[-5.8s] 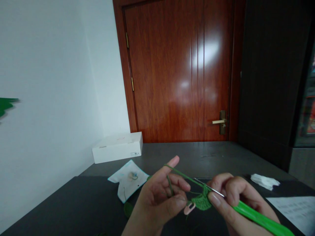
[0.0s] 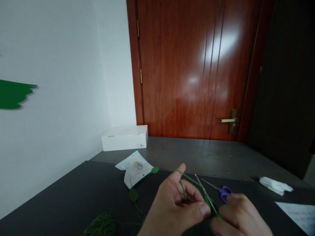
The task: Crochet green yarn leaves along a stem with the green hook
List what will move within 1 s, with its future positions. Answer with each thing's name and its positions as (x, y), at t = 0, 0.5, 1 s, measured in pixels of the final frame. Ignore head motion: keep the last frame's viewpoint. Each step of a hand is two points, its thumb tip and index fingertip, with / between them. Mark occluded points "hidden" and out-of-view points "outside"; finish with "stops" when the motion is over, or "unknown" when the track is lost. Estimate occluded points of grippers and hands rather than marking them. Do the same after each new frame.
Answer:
green crochet leaf with pink stitch marker: (215, 215) (205, 204) (212, 221)
left hand: (212, 208)/(188, 165) (203, 209)/(180, 162) (216, 225)/(195, 172)

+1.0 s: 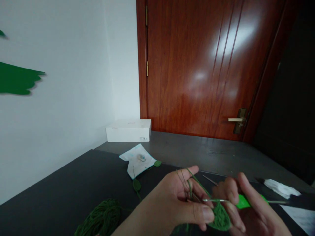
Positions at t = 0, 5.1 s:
green crochet leaf with pink stitch marker: (220, 218) (209, 210)
left hand: (227, 223)/(201, 168) (213, 213)/(203, 170)

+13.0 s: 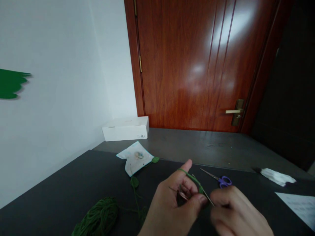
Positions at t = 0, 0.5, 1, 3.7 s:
green crochet leaf with pink stitch marker: (202, 192) (202, 196) (216, 217) (210, 218)
left hand: (206, 200)/(201, 200) (206, 205)/(197, 168) (224, 226)/(206, 174) (218, 232)/(215, 193)

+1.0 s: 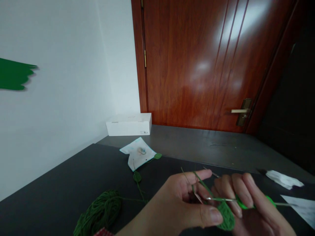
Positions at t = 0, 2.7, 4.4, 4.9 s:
green crochet leaf with pink stitch marker: (225, 216) (219, 217) (210, 209) (214, 222)
left hand: (236, 227)/(213, 173) (229, 232)/(224, 192) (223, 227)/(216, 179) outside/(224, 201)

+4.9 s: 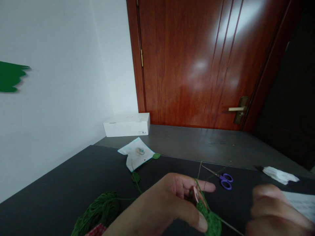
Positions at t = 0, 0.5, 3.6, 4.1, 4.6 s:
green crochet hook: hidden (269, 212) hidden hidden (283, 227)
green crochet leaf with pink stitch marker: (211, 221) (212, 223) (215, 230) (213, 229) (211, 227)
left hand: outside/(221, 199) outside/(230, 211) outside/(236, 210) outside/(236, 211) outside/(236, 216)

